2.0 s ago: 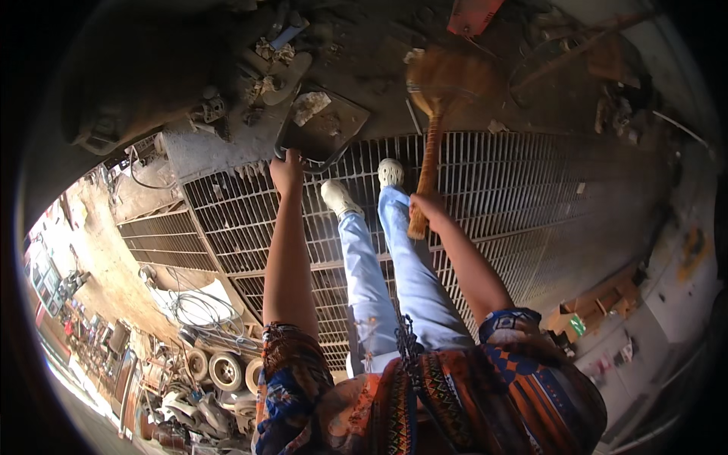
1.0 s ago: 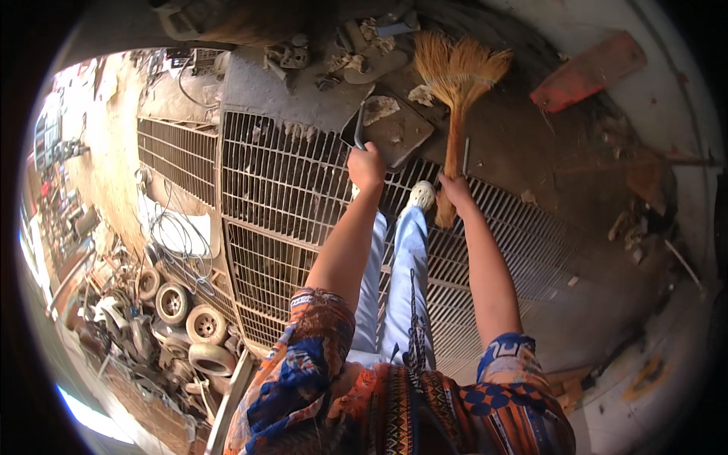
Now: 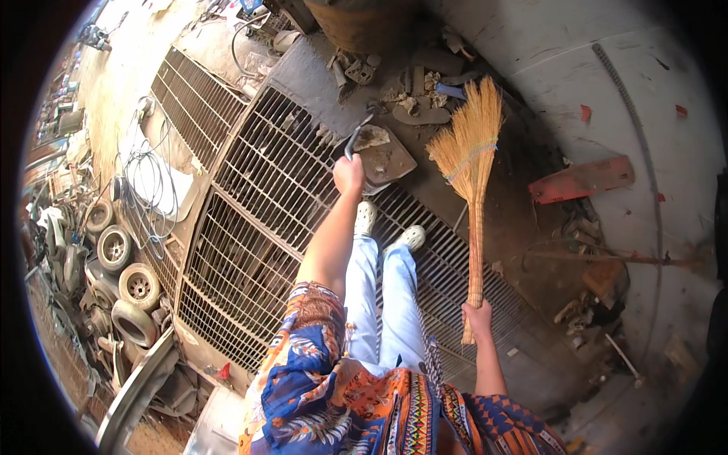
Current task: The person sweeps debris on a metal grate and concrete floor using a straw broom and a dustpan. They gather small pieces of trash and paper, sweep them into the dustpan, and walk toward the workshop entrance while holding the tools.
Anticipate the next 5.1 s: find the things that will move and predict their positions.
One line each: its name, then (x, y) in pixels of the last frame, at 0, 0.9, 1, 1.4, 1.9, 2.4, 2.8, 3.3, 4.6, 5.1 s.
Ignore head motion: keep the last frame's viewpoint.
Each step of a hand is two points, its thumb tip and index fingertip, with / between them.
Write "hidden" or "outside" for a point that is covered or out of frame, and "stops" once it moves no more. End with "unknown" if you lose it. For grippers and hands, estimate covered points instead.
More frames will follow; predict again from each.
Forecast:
straw broom: (475, 202) (487, 168) (488, 173) (501, 213) (479, 185) (419, 177) (469, 256) (443, 255) (490, 320) (464, 253)
dark dustpan with long loop handle: (378, 158) (350, 142) (351, 142) (380, 120) (390, 139) (367, 127) (364, 132) (363, 140) stops
flat whitish paper scrap: (371, 138) (365, 113) (366, 113) (386, 115) (413, 118) (391, 126) (391, 126) (391, 126) hidden hidden
left hand: (355, 155)/(351, 164) (361, 92)/(351, 100) (363, 92)/(353, 100) (411, 88)/(396, 90) (414, 100)/(399, 106) (374, 105)/(362, 112) (364, 113)/(356, 118) (371, 128)/(355, 131) (350, 126)/(337, 134) (348, 125)/(333, 132)
right hand: (464, 306)/(469, 304) (471, 269)/(474, 267) (469, 273)/(473, 270) (457, 296)/(461, 294) (428, 237)/(428, 243) (411, 298)/(417, 298) (430, 340)/(432, 336) (386, 286)/(385, 290) (460, 336)/(458, 343) (410, 303)/(408, 304)

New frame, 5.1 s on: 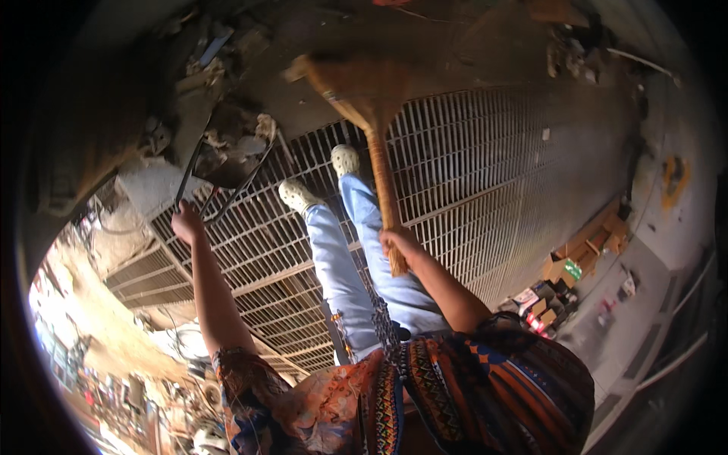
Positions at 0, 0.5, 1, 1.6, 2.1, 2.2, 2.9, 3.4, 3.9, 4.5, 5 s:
straw broom: (375, 136) (467, 116) (304, 146) (377, 221) (364, 194) (366, 170) (353, 131) (363, 133) (312, 101) (282, 78) (294, 132)
dark dustpan with long loop handle: (231, 154) (229, 156) (231, 150) (224, 161) (221, 165) (221, 165) (221, 165) (221, 165) (224, 159) (210, 165) (209, 161)
left hand: (183, 198)/(188, 210) (181, 199)/(187, 207) (185, 196)/(188, 210) (183, 185)/(185, 194) (233, 182)/(225, 181) (270, 175)/(266, 175) (279, 139)/(277, 143) (240, 169)/(230, 162) (177, 188)/(173, 187) (164, 198)/(167, 203) (169, 193)/(171, 200)
right hand: (382, 236)/(384, 237) (438, 158)/(440, 163) (318, 254)/(322, 255) (378, 315)/(381, 316) (348, 297)/(349, 293) (342, 273)/(344, 270) (325, 226)/(325, 226) (345, 215)/(346, 219) (302, 176)/(306, 180) (291, 150)/(298, 161) (343, 203)/(350, 206)

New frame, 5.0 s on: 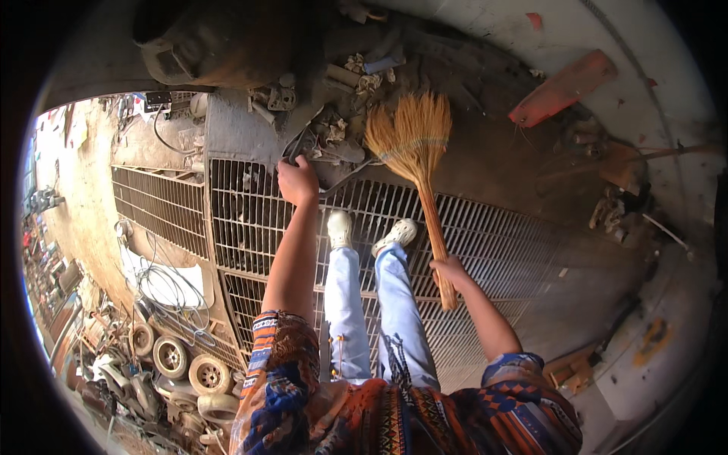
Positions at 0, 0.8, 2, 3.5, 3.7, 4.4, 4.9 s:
straw broom: (424, 188) (506, 176) (512, 173) (387, 153) (392, 149) (386, 186) (391, 171)
blue plastic film roll with yellow end: (381, 65) (381, 65) (410, 84) (319, 183) (321, 175) (317, 241) (323, 216)
left hand: (298, 157)/(288, 162) (375, 141)/(369, 137) (391, 127)/(386, 125) (304, 251)/(306, 258) (305, 246)/(306, 256) (326, 303)/(309, 299) (339, 266)/(312, 276)
right hand: (431, 263)/(433, 268) (524, 256)/(515, 260) (523, 243)/(516, 248) (341, 224)/(348, 240) (393, 192)/(408, 204) (459, 63)/(459, 63) (476, 42)/(480, 39)

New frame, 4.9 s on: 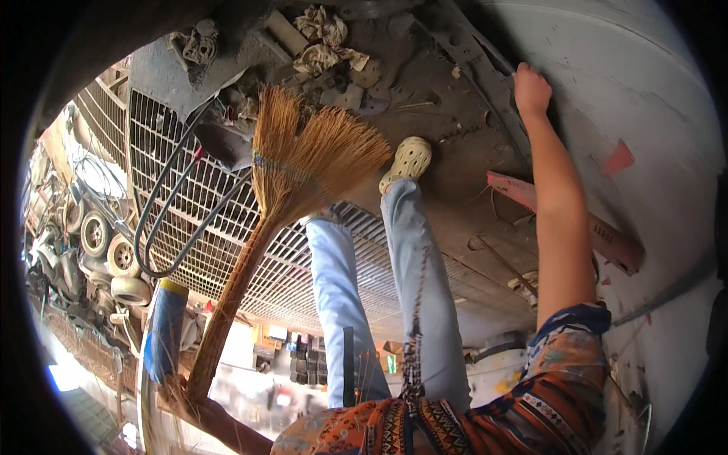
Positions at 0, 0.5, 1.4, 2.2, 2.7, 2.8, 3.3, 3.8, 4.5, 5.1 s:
straw broom: (266, 227) (267, 229) (258, 238) (260, 294) (313, 309) (326, 298) (312, 156) (334, 146) (440, 222) (281, 200)
blue plastic film roll with yellow end: (164, 330) (170, 335) (190, 330) (183, 357) (151, 297) (161, 287) (184, 271) (187, 277) (178, 270) (171, 269)
left hand: (175, 385)/(161, 378) (176, 390)/(166, 381) (192, 373)/(183, 369) (192, 371)/(192, 374) (132, 293)/(136, 291) (139, 273)/(136, 274) (173, 233)/(161, 225) (178, 230)/(170, 227) (176, 222)/(169, 219) (173, 220)/(163, 218)
right hand: (516, 75)/(526, 76) (417, 79)/(429, 79) (305, 144)/(319, 137) (262, 312)/(264, 314) (330, 358)/(342, 347) (348, 357)/(359, 346) (422, 261)/(427, 244) (409, 244)/(418, 228) (400, 323)/(418, 317) (275, 281)/(288, 274)

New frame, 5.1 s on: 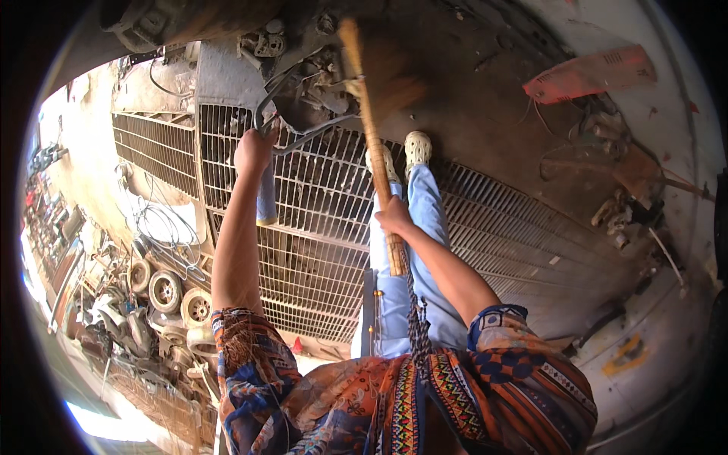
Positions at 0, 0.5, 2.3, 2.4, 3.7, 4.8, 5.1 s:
straw broom: (371, 127) (335, 134) (344, 158) (345, 157) (319, 172) (380, 53) (366, 97)
dark dustpan with long loop handle: (307, 99) (287, 100) (286, 118) (286, 117) (269, 117) (284, 118) (286, 118)
blue plastic film roll with yellow end: (266, 196) (248, 191) (264, 197) (265, 196) (248, 199) (275, 202) (275, 205)
left hand: (275, 131)/(261, 143) (258, 130)/(245, 142) (263, 134)/(252, 150) (264, 134)/(253, 149) (258, 137)/(248, 143) (251, 137)/(255, 152) (251, 140)/(255, 156)
right hand: (378, 214)/(390, 206) (388, 251)/(396, 239) (389, 255)/(396, 244) (390, 255)/(397, 243) (320, 247)/(324, 250) (399, 139)/(405, 139) (397, 169)/(404, 168)

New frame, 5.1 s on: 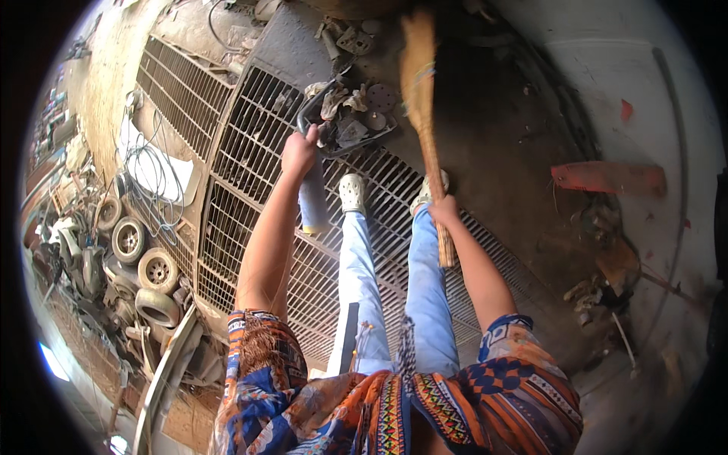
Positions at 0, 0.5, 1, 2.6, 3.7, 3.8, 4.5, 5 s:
straw broom: (425, 131) (435, 171) (471, 138) (392, 167) (437, 167) (434, 173) (446, 198) (475, 201)
blue plastic film roll with yellow end: (313, 201) (310, 198) (314, 198) (309, 195) (302, 282) (299, 287) (280, 291) (290, 281)
left hand: (316, 126)/(307, 143) (312, 128)/(303, 144) (316, 127)/(307, 144) (311, 127)/(302, 142) (283, 243)/(278, 250) (285, 256)/(280, 262) (275, 251)/(270, 254) (277, 250)/(272, 257)
right hand: (430, 206)/(436, 207) (442, 264)/(445, 261) (457, 210)/(462, 211) (396, 257)/(404, 255) (444, 205)/(440, 210) (441, 206)/(437, 212) (453, 222)/(453, 227) (489, 213)/(485, 213)

